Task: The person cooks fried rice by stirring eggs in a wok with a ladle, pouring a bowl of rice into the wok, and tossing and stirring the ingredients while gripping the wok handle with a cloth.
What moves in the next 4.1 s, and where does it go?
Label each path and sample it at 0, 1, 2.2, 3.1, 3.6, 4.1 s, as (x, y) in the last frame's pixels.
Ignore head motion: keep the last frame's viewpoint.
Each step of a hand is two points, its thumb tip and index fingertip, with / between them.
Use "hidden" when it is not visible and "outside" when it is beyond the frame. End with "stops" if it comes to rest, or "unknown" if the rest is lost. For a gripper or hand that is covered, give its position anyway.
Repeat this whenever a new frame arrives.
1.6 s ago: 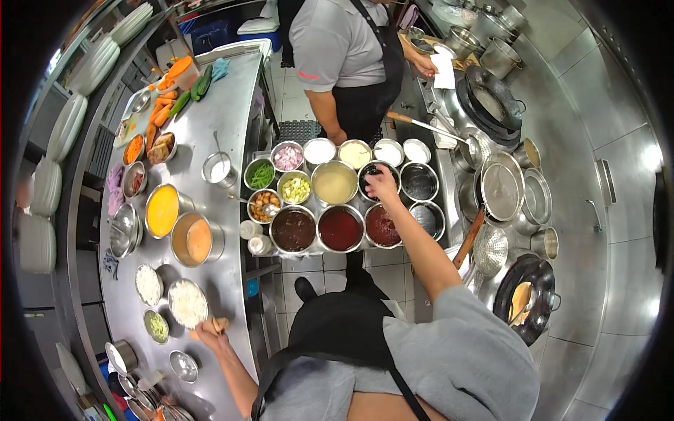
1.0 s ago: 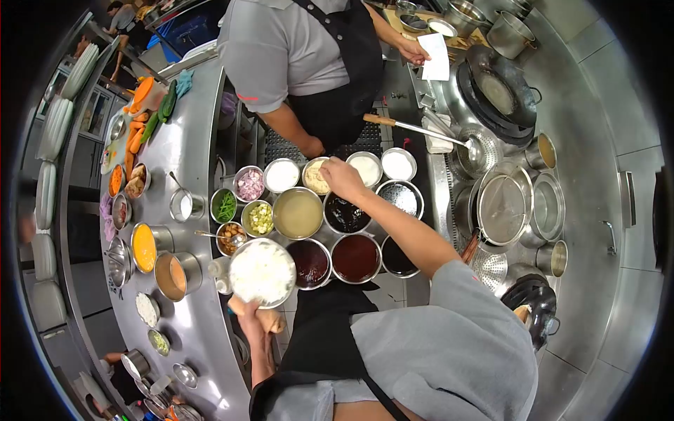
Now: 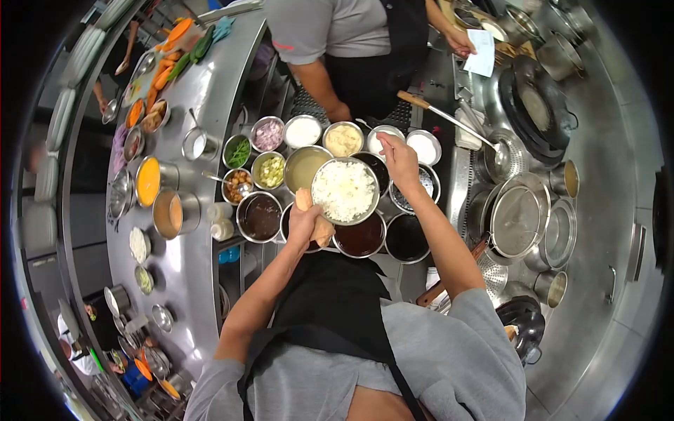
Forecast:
small metal spoon: (392, 128) (429, 145) (433, 149) (440, 154) (432, 153) (437, 151)
right hand: (384, 143)/(381, 137) (444, 145)/(442, 146) (453, 152)/(446, 149) (462, 163)/(456, 159) stops

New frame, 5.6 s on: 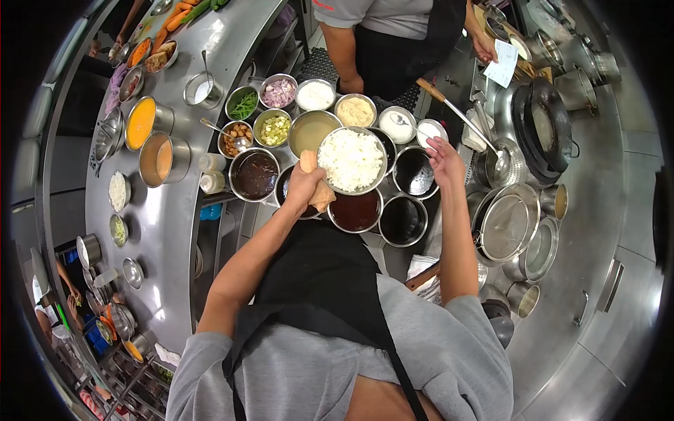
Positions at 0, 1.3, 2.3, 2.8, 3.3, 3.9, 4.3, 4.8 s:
steel bowl of white rice: (352, 160) (324, 123) (143, 227) (143, 227) (143, 227) (143, 227) hidden hidden
folded tan cloth: (319, 188) (290, 162) (182, 253) (220, 243) (295, 338) (352, 378) (408, 342) (407, 366)
small metal spoon: (406, 123) hidden (364, 114) (364, 114) (364, 114) (364, 114) (364, 114) hidden
left hand: (325, 172)/(319, 159) (294, 142)/(292, 126) (167, 245)/(176, 248) (226, 239)/(234, 225) (302, 344)/(313, 324) (360, 384)/(372, 359) (397, 359)/(418, 326) (484, 110)/(481, 115)
right hand: (444, 143)/(435, 139) (397, 106)/(390, 106) unknown

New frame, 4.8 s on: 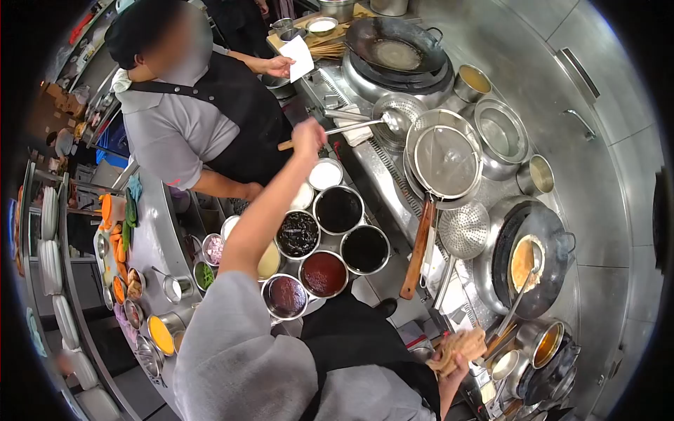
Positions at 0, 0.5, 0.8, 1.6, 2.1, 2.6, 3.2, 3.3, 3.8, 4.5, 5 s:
folded tan cloth: (459, 349) (452, 374) (455, 370) (457, 359) (458, 358) (443, 292) (426, 293) (442, 294) (448, 332) (473, 380) (465, 378)
long steel ladle with wooden handle: (518, 298) (518, 298) (518, 298) (518, 298) (518, 298) (518, 298) (518, 298) (518, 298) (518, 298) (529, 329) (533, 316)
white paper slip: (298, 58) (303, 58) (306, 56) (304, 54) (302, 55) (198, 133) stops
yellow frying egg mixture: (526, 263) (526, 263) (526, 263) (526, 263) (526, 263) (526, 263) (526, 263) (526, 263) (526, 263) (532, 278) (526, 268)
left hand: (317, 123)/(319, 129) (314, 76)/(316, 80) (322, 73)/(325, 77) (313, 70)/(294, 70) (322, 73)/(302, 63) (442, 286)/(452, 275) (415, 270)/(433, 266) (431, 278)/(443, 271) (462, 340)/(460, 322) (477, 390)/(479, 373) (474, 394)/(477, 361)
right hand: (460, 354)/(457, 335) (450, 375)/(447, 367) (449, 373)/(444, 364) (445, 357)/(449, 352) (454, 358)/(453, 349) (437, 306)/(450, 285) (436, 311)/(454, 291) (462, 312)/(477, 296) (484, 336)/(502, 331) (516, 363)/(513, 363) (514, 340)/(511, 341)

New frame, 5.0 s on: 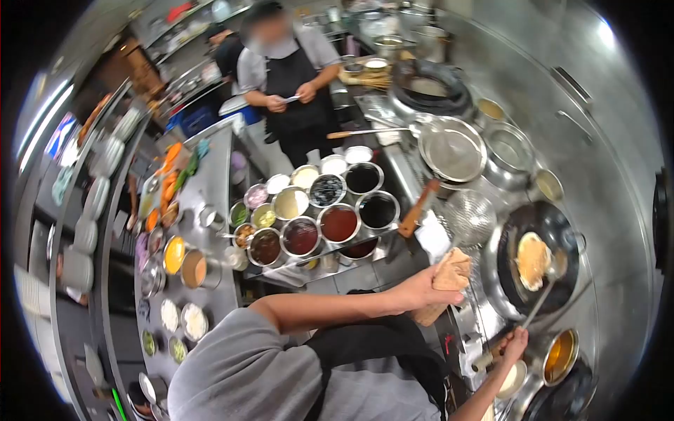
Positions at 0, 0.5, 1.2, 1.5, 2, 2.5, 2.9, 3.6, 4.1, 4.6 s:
folded tan cloth: (449, 278) (401, 262) (387, 265) (404, 266) (443, 275) (437, 263) (433, 258) (506, 281) (518, 282) (516, 283)
long steel ladle with wooden handle: (540, 300) (515, 295) (515, 295) (515, 295) (515, 295) (522, 292) (527, 296) (535, 284) (523, 289) (523, 289)
yellow frying egg mixture: (533, 260) (532, 263) (532, 263) (532, 263) (532, 263) (532, 263) (534, 259) (536, 256) (544, 268) (544, 268)
left hand: (461, 298)/(463, 267) (407, 258)/(413, 240) (398, 269)/(400, 269) (415, 272)/(414, 268) (456, 278)/(452, 272) (445, 270)/(446, 258) (438, 269)/(443, 255) (498, 287)/(508, 273) (513, 285)/(519, 276) (511, 285)/(517, 276)
right hand: (520, 327)/(517, 330) (415, 289)/(432, 268) (412, 319)/(415, 309) (484, 361)/(496, 362) (472, 354)/(480, 352) (504, 308)/(503, 309) (511, 332)/(508, 336) (516, 300)/(518, 303) (438, 353)/(434, 354) (444, 353)/(440, 349)

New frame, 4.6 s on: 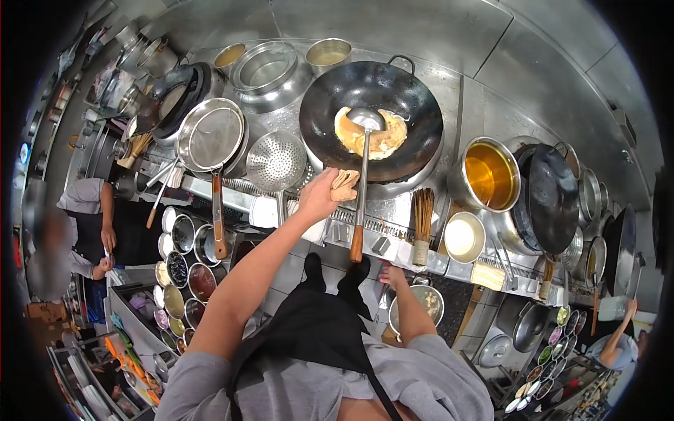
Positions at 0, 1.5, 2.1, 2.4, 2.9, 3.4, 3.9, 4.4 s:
folded tan cloth: (343, 185) (260, 263) (272, 252) (271, 260) (274, 265) (267, 268) (258, 275) (286, 271)
long steel ladle with wooden handle: (364, 177) (385, 181) (391, 208) (406, 167) (392, 163) (372, 181) (392, 192) (411, 178)
yellow frying egg mixture: (371, 134) (351, 139) (347, 128) (348, 123) (339, 130) (355, 136) (364, 132) (357, 122)
left hand: (341, 192)/(337, 179) (261, 274)/(256, 262) (269, 262)/(266, 249) (269, 269)/(266, 257) (271, 275)/(269, 260) (267, 280)/(261, 268) (260, 281)/(255, 269) (285, 281)/(281, 266)
right hand: (387, 267)/(382, 267) (405, 252)/(410, 251) (417, 274)/(422, 267) (406, 211)/(406, 212) (389, 203)/(387, 202) (384, 238)/(390, 223) (406, 247)/(414, 232) (421, 226)/(426, 218)

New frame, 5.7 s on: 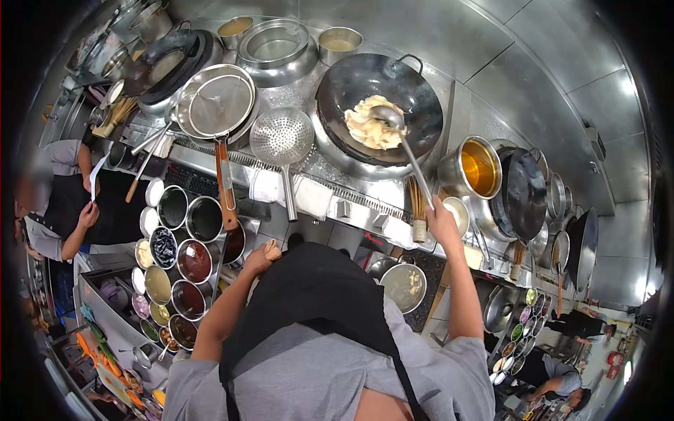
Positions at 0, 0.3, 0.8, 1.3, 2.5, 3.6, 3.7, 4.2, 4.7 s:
folded tan cloth: (272, 249) (273, 248) (277, 248) (268, 246) (279, 249) (286, 247) (285, 246) (289, 244) (282, 248)
long steel ladle with wooden handle: (414, 165) (389, 152) (385, 144) (399, 141) (394, 145) (397, 156) (396, 158) (379, 153) (392, 175)
yellow frying egg mixture: (374, 123) (385, 107) (375, 110) (384, 118) (382, 116) (372, 114) (373, 114) (376, 122) (380, 122)
left hand: (275, 261)/(266, 247) (275, 257)/(267, 244) (280, 257)/(272, 244) (271, 259)/(262, 246) (280, 261)/(272, 246) (285, 258)/(279, 242) (285, 257)/(279, 240) (287, 254)/(282, 238) (284, 259)/(276, 243)
right hand: (428, 208)/(434, 196) (391, 191)/(388, 187) (386, 181)/(383, 181) (401, 179)/(401, 174) (392, 183)/(394, 178) (388, 197)/(390, 192) (394, 202)/(394, 198) (380, 198)/(383, 192) (402, 229)/(409, 220)

